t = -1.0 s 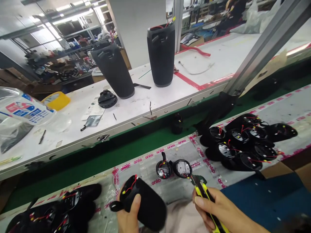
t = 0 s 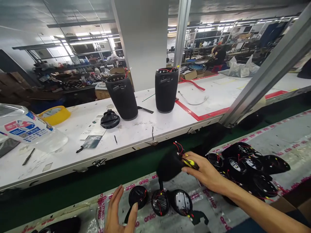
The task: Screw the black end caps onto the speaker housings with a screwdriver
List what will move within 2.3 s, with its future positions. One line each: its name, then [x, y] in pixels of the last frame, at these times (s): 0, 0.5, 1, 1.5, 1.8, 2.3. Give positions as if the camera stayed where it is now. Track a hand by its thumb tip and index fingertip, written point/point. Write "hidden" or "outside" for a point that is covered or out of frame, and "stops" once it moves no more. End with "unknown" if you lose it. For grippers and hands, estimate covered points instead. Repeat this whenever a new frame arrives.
yellow and black utility knife: [190, 163] [215, 231] outside outside outside [203, 227]
black cylindrical speaker housing: [171, 165] outside outside outside outside outside
left hand: [131, 201]/[122, 189] outside/[169, 196] outside/[161, 210] outside/[156, 214] outside/[157, 211] outside/[161, 208]
right hand: [182, 167]/[182, 165] outside/[197, 208] outside outside outside outside

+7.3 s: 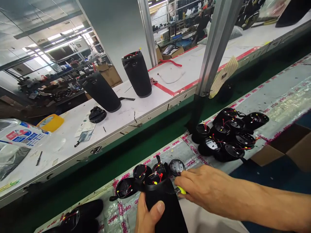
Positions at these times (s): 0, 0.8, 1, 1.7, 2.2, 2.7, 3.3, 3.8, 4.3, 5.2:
yellow and black utility knife: [181, 190] [184, 198] [182, 197] [179, 190] [182, 166] [172, 176] [180, 190] [179, 194] [179, 199] [180, 190]
black cylindrical speaker housing: [164, 207] [166, 211] [166, 210] [168, 211] [167, 206] [169, 203] [165, 212] stops
left hand: [159, 199]/[154, 177] [168, 205]/[154, 183] [168, 203]/[153, 183] [164, 199]/[159, 178] [152, 194]/[159, 180] [167, 197]/[149, 171] [158, 204]/[156, 177] [158, 209]/[156, 177] [163, 210]/[152, 182] [150, 206]/[154, 179]
right hand: [182, 193]/[182, 191] [195, 191]/[190, 197] [196, 191]/[189, 197] [176, 196]/[181, 186] [175, 173]/[174, 173] [166, 191]/[175, 183] [178, 195]/[182, 191] [179, 197]/[183, 195] [191, 197]/[189, 203] [177, 196]/[178, 192]

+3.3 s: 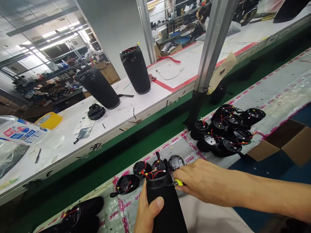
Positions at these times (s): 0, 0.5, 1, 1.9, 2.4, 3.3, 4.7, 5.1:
yellow and black utility knife: [179, 183] [178, 187] [178, 192] [179, 183] [177, 189] [181, 191] [184, 190] [177, 190]
left hand: [157, 197]/[155, 172] [158, 201]/[156, 172] [163, 203]/[152, 177] [150, 199]/[154, 174] [163, 199]/[152, 173] [168, 200]/[151, 174] [164, 194]/[150, 175] [167, 194]/[148, 176]
right hand: [178, 188]/[181, 184] [178, 190]/[182, 188] [190, 190]/[188, 195] [176, 189]/[177, 185] [176, 193]/[180, 190] [184, 188]/[184, 193] [178, 191]/[182, 187] [178, 195]/[183, 194]

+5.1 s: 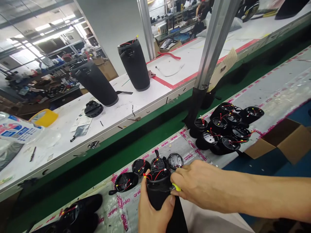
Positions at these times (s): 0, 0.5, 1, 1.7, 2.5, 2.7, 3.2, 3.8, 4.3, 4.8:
yellow and black utility knife: [176, 188] [179, 187] [178, 185] [175, 175] [177, 189] [177, 190] [179, 193] [182, 188] [178, 186] [176, 187]
left hand: [166, 192]/[148, 173] [169, 194]/[149, 174] [170, 192]/[150, 173] [155, 192]/[158, 172] [165, 196]/[149, 172] [165, 198]/[149, 172] [165, 199]/[145, 174] [168, 200]/[148, 172] [157, 195]/[150, 170] [166, 195]/[148, 169]
right hand: [178, 193]/[183, 192] [184, 190]/[187, 195] [186, 189]/[187, 193] [171, 181]/[172, 177] [174, 190]/[180, 191] [173, 192]/[178, 189] [180, 191]/[186, 196] [179, 186]/[183, 183] [174, 187]/[180, 185] [173, 191]/[178, 188]

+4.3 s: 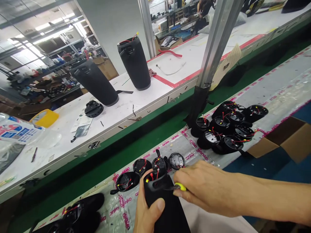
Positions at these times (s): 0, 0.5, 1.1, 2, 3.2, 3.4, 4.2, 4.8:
yellow and black utility knife: [180, 187] [178, 188] [179, 188] [183, 172] [210, 140] [213, 140] [203, 174] [196, 183]
black cylindrical speaker housing: [166, 206] [165, 206] [165, 206] [164, 206] hidden hidden [143, 188] [143, 188]
black cylindrical speaker housing: [208, 139] [208, 139] [208, 139] [208, 139] [203, 138] [205, 138] [181, 191] [178, 198]
left hand: [159, 197]/[151, 171] [168, 197]/[149, 170] [167, 198]/[148, 169] [166, 194]/[148, 170] unknown
right hand: [176, 189]/[183, 187] [175, 193]/[180, 190] [177, 190]/[181, 188] [175, 176]/[180, 178] [209, 143]/[205, 139] [213, 143]/[211, 143] [203, 178]/[198, 175] [199, 182]/[197, 185]

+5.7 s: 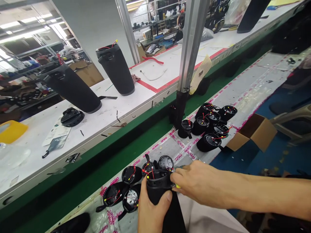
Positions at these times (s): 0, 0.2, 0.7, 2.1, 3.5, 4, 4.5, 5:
yellow and black utility knife: [177, 186] [179, 178] [177, 186] [174, 173] [176, 169] [169, 192] stops
black cylindrical speaker housing: [164, 202] [164, 202] [164, 203] [162, 208] [157, 211] [156, 210] [158, 209] [159, 209]
left hand: [166, 188]/[150, 174] [165, 188]/[151, 173] [167, 189]/[152, 171] [151, 198]/[155, 175] [146, 196]/[153, 173] [149, 198]/[148, 173] [157, 201]/[147, 175] [160, 200]/[146, 178]
right hand: [181, 186]/[182, 189] [177, 180]/[182, 181] [180, 185]/[181, 188] [163, 185]/[167, 180] [169, 179]/[165, 169] [171, 189]/[171, 192] [185, 185]/[177, 192] [184, 186]/[179, 190]

